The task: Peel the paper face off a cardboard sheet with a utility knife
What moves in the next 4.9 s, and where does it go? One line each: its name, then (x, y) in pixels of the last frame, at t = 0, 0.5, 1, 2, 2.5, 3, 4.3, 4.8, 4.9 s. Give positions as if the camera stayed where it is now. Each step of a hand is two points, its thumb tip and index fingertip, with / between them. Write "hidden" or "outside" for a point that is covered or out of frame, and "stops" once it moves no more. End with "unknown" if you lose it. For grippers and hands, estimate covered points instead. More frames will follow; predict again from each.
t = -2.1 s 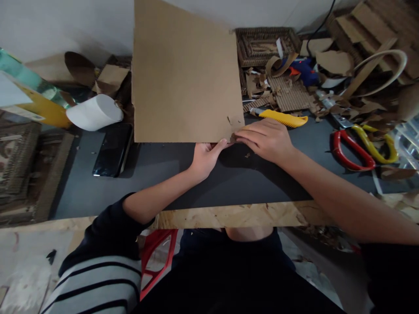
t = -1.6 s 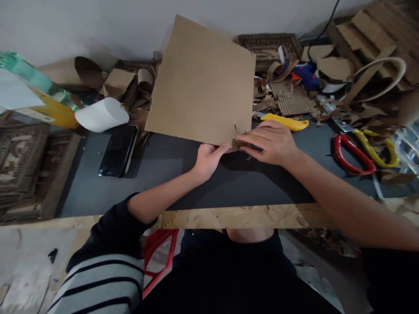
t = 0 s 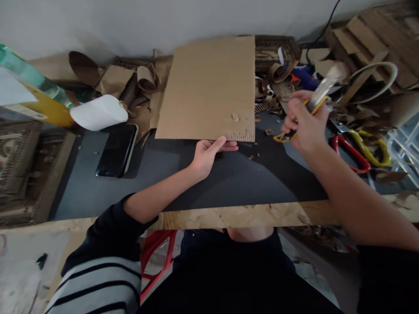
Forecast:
large brown cardboard sheet: (211, 92) (223, 67) (227, 96) (213, 84) (211, 89) (211, 88) (212, 88) (210, 89) (210, 92)
yellow utility knife: (308, 112) (299, 109) (288, 124) (268, 137) (265, 140) (267, 140) (302, 99) (281, 107) (288, 107)
left hand: (232, 132)/(232, 146) (231, 141)/(236, 146) (229, 137)/(225, 134) (222, 130)/(215, 122) (221, 128)/(216, 123) (222, 129)/(217, 123) (221, 131)/(209, 121) (220, 132)/(213, 123) (220, 133)/(214, 126)
right hand: (254, 113)/(254, 107) (271, 118)/(275, 121) (265, 131)/(274, 130) (251, 140)/(246, 133) (247, 144)/(243, 137) (245, 145)/(241, 138) (268, 128)/(264, 105) (279, 115)/(279, 100) (281, 113)/(281, 101)

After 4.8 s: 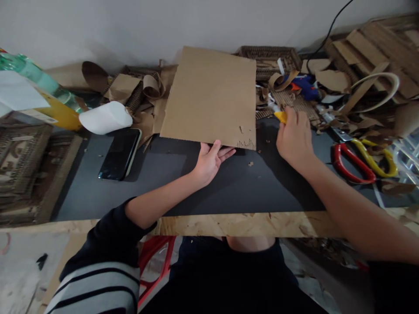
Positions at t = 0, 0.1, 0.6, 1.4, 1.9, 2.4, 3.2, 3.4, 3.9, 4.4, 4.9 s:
large brown cardboard sheet: (211, 98) (212, 100) (215, 101) (190, 84) (164, 93) (178, 86) (160, 90) (160, 91) (159, 93) (162, 94) (154, 88)
yellow utility knife: (282, 116) (289, 116) (294, 128) (261, 150) (267, 143) (260, 149) (253, 150) (253, 150) (250, 149) (258, 151) (259, 150)
left hand: (221, 139)/(214, 130) (220, 139)/(215, 133) (222, 137)/(217, 137) (236, 151)/(234, 130) (225, 141)/(220, 126) (226, 139)/(230, 135) (225, 138)/(236, 130) (225, 139)/(239, 131) (226, 140)/(239, 136) (224, 140)/(232, 130) (228, 141)/(239, 138)
right hand: (280, 123)/(280, 109) (282, 122)/(282, 109) (273, 126)/(276, 117) (246, 149)/(239, 138) (252, 143)/(254, 133) (249, 149)/(242, 139) (246, 149)/(240, 135) (245, 149)/(240, 136) (245, 146)/(240, 132) (247, 149)/(240, 137) (248, 149)/(241, 139)

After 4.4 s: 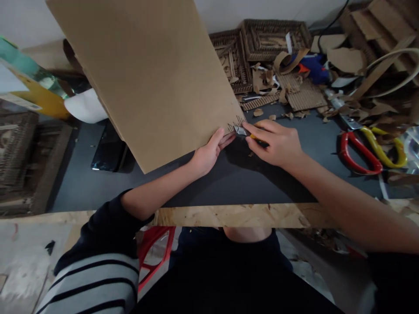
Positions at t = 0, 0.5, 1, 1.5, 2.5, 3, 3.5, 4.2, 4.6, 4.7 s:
large brown cardboard sheet: (152, 74) (141, 66) (181, 65) (167, 68) (186, 74) (184, 67) (193, 68) (185, 81) (176, 71) (172, 70)
yellow utility knife: (259, 138) (260, 136) (284, 117) (263, 138) (296, 130) (296, 130) (296, 130) (274, 122) (266, 136) (266, 135)
left hand: (222, 127)/(231, 117) (227, 129)/(238, 125) (230, 131)/(238, 133) (228, 130)/(236, 130) (234, 133)/(237, 135) (240, 138)/(237, 135) (240, 138)/(238, 139) (231, 126)/(220, 140) (230, 121)/(223, 139) (230, 121)/(222, 139)
right hand: (247, 138)/(239, 124) (248, 137)/(240, 126) (267, 116)/(263, 102) (251, 139)/(243, 130) (241, 138)/(234, 138) (242, 136)/(241, 140) (250, 131)/(244, 131) (263, 122)/(263, 119) (250, 138)/(247, 132) (249, 137)/(246, 130)

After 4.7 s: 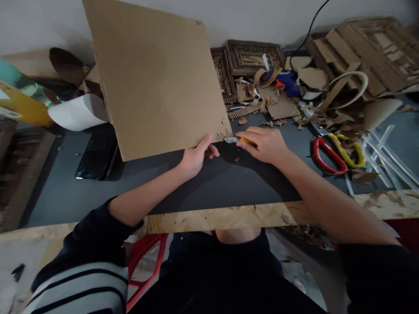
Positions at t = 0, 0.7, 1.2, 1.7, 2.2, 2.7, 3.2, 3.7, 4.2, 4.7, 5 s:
large brown cardboard sheet: (162, 83) (170, 85) (167, 84) (169, 83) (170, 82) (170, 80) (175, 97) (174, 95) (184, 88) (178, 90) (174, 87)
yellow utility knife: (249, 141) (268, 126) (275, 128) (275, 128) (275, 128) (269, 126) (274, 124) (258, 131) (256, 143) (251, 144) (259, 129)
left hand: (217, 128)/(211, 145) (219, 130)/(212, 148) (222, 136)/(220, 157) (224, 139)/(221, 161) (223, 142)/(222, 162) (221, 138)/(218, 157) (219, 130)/(214, 144) (219, 131)/(214, 144) (222, 135)/(218, 153) stops
right hand: (236, 143)/(233, 137) (253, 120)/(252, 114) (231, 141)/(228, 143) (235, 140)/(231, 143) (241, 135)/(236, 138) (248, 127)/(263, 120) (266, 128)/(273, 123) (247, 130)/(245, 123) (237, 147)/(244, 144) (232, 144)/(238, 143) (245, 127)/(251, 129)

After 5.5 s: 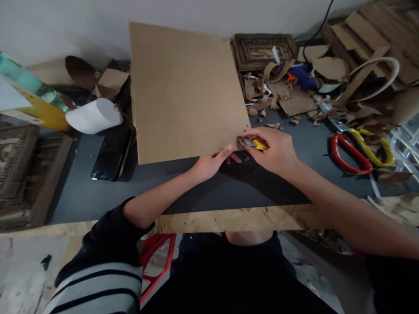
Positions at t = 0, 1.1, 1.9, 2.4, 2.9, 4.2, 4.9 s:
large brown cardboard sheet: (187, 94) (175, 83) (181, 84) (174, 85) (156, 80) (207, 97) (202, 88)
yellow utility knife: (261, 145) (279, 126) (260, 143) (258, 142) (258, 138) (287, 133) (287, 133)
left hand: (235, 141)/(237, 162) (229, 139)/(238, 159) (229, 135)/(229, 156) (230, 136)/(233, 157) (226, 132)/(238, 154) (236, 145)/(239, 154) (232, 145)/(230, 162)
right hand: (243, 141)/(239, 137) (261, 120)/(263, 126) (242, 143)/(253, 145) (238, 142)/(248, 141) (237, 136)/(246, 137) (242, 146)/(240, 150) (237, 144)/(238, 152)

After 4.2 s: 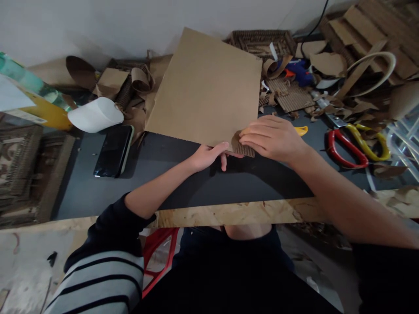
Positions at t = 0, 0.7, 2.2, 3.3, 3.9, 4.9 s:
large brown cardboard sheet: (206, 94) (201, 85) (208, 85) (165, 79) (163, 81) (171, 79)
yellow utility knife: (285, 129) (285, 129) (285, 129) (256, 136) (259, 138) (255, 137)
left hand: (234, 141)/(238, 151) (231, 141)/(229, 159) (232, 144)/(233, 165) (222, 129)/(234, 143) (222, 126)/(232, 143) (216, 127)/(220, 143)
right hand: (240, 142)/(239, 146) (236, 141)/(237, 149) (276, 99)/(264, 91) (243, 135)/(240, 127) (246, 138)/(241, 125) (243, 136)/(240, 124)

